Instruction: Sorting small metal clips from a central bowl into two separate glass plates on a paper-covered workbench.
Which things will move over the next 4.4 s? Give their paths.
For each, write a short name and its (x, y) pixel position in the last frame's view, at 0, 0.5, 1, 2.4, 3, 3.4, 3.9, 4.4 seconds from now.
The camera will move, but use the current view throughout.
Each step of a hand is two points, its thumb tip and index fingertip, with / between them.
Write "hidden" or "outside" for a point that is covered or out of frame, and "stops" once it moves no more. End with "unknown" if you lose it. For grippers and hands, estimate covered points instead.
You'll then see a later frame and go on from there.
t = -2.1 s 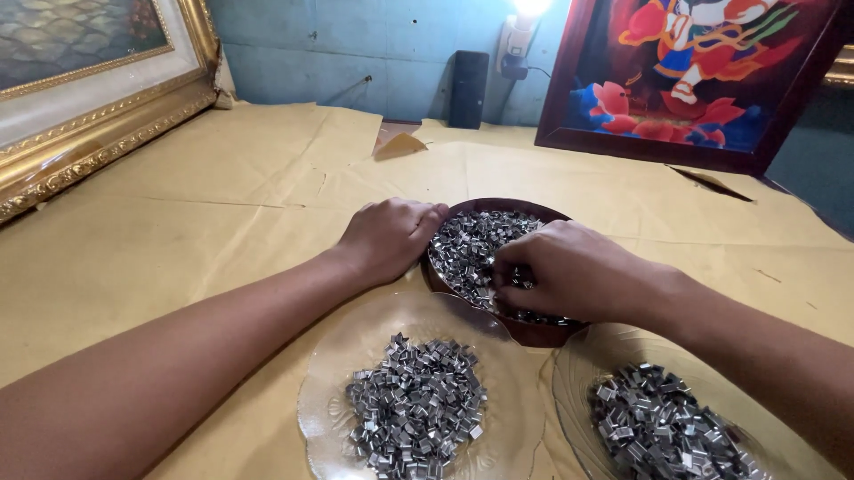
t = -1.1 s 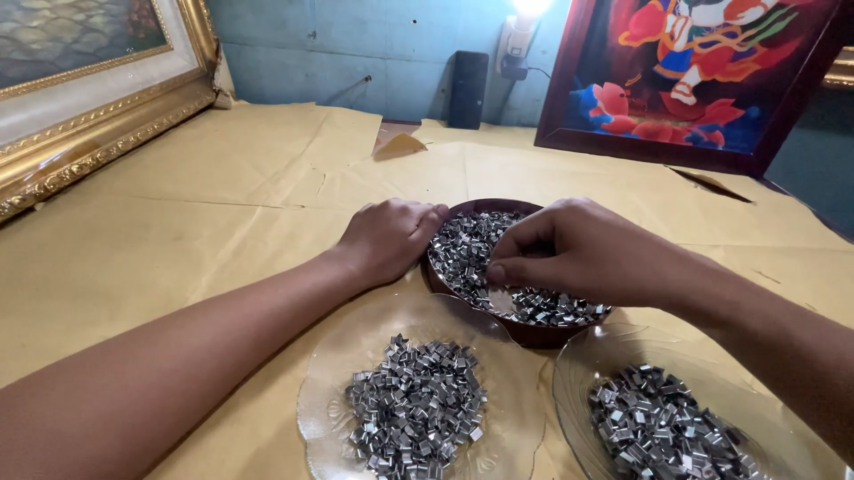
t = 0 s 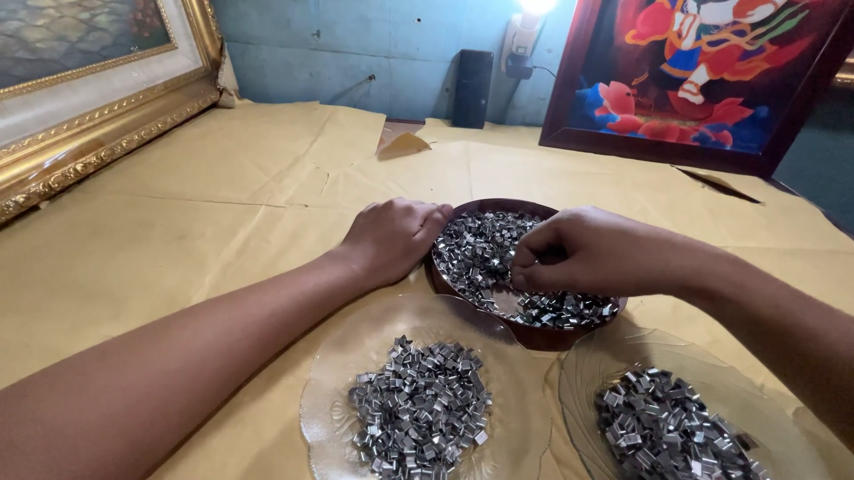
small silver metal clip: hidden hidden hidden (514, 287) (610, 341) hidden hidden hidden
small silver metal clip: hidden hidden hidden hidden hidden (505, 290) (570, 310) (593, 359)
right hand: (519, 288)/(530, 295) (504, 289)/(489, 274) (503, 279)/(507, 278) (515, 293)/(518, 290) (619, 344)/(625, 337) (512, 288)/(503, 287) (578, 309)/(565, 317) (604, 370)/(605, 364)

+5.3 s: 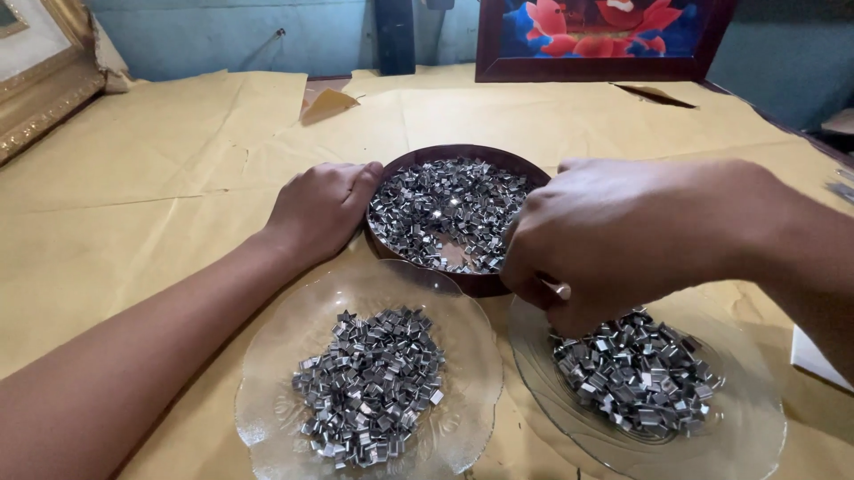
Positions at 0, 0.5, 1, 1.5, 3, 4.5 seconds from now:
left hand: (376, 165)/(362, 205) (371, 166)/(370, 196) (373, 167)/(368, 201) (373, 164)/(365, 201) (370, 163)/(372, 192) (371, 165)/(376, 189)
right hand: (573, 306)/(577, 312) (424, 311)/(414, 322) (462, 294)/(456, 305) (477, 211)/(458, 209) (457, 224)/(454, 214) (463, 252)/(455, 250)

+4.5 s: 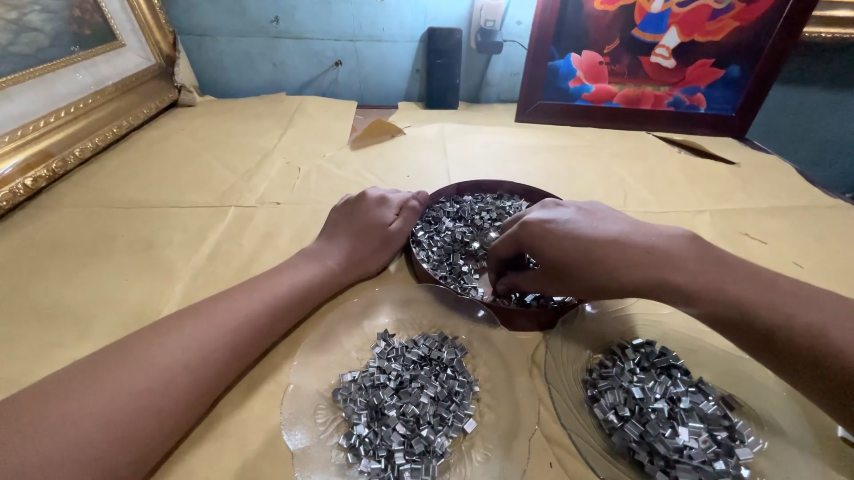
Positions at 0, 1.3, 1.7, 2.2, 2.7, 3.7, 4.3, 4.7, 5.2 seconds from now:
small silver metal clip: hidden (475, 269) (479, 272) (471, 308) hidden hidden hidden hidden hidden
right hand: (503, 287)/(494, 284) (481, 269)/(492, 276) (482, 271)/(491, 277) (477, 304)/(488, 301) (479, 324)/(457, 315) (498, 274)/(487, 268) (485, 282)/(487, 268) (487, 269)/(496, 258) (472, 254)/(467, 257)

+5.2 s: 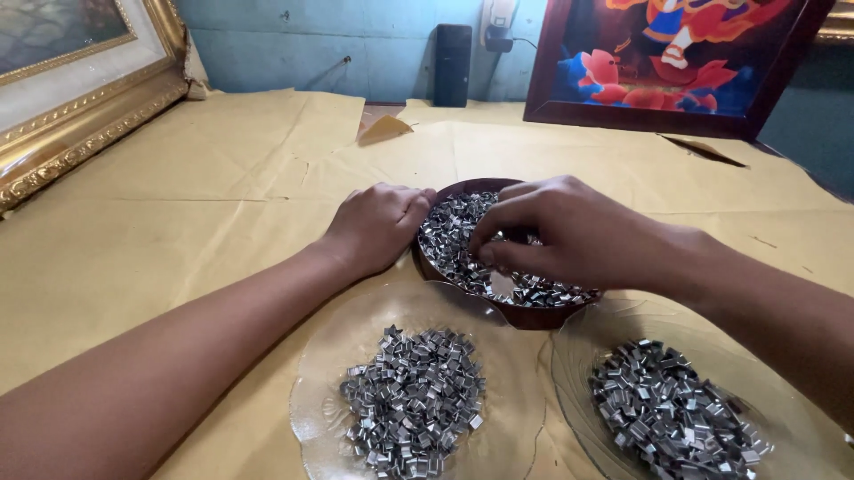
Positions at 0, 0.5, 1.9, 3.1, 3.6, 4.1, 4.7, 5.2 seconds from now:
right hand: (481, 251)/(475, 253) (511, 211)/(506, 207) (513, 216)/(508, 207) (487, 279)/(498, 266) (488, 277)/(499, 267) (526, 261)/(534, 256) (512, 248)/(486, 240) (541, 254)/(556, 261)

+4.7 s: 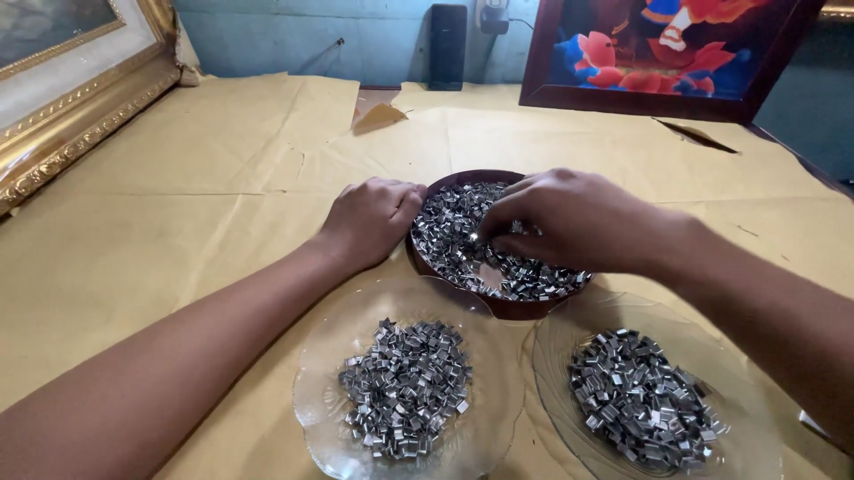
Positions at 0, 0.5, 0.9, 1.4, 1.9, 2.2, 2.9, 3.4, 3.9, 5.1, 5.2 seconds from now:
small silver metal clip: hidden (527, 255) (585, 309) hidden hidden hidden hidden hidden hidden hidden hidden
right hand: (500, 246)/(476, 238) (527, 254)/(541, 260) (593, 306)/(581, 313) (514, 245)/(514, 243) (591, 301)/(580, 308) (512, 235)/(505, 228) (509, 239)/(506, 236) (516, 235)/(509, 229) (515, 235)/(520, 234) (524, 238)/(508, 235) (509, 254)/(495, 242)

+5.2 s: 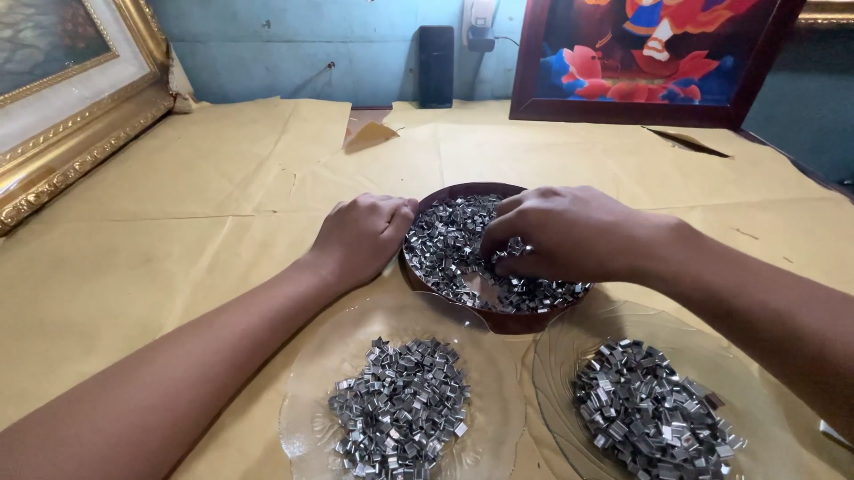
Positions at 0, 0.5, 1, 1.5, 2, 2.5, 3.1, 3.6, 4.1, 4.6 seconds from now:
right hand: (500, 270)/(485, 258) (502, 269)/(498, 262) (483, 298)/(481, 293) (473, 278)/(469, 268) (493, 288)/(484, 279) (479, 259)/(479, 259) (493, 269)/(492, 262) (490, 276)/(489, 269) (487, 264)/(484, 262) (495, 272)/(482, 279)

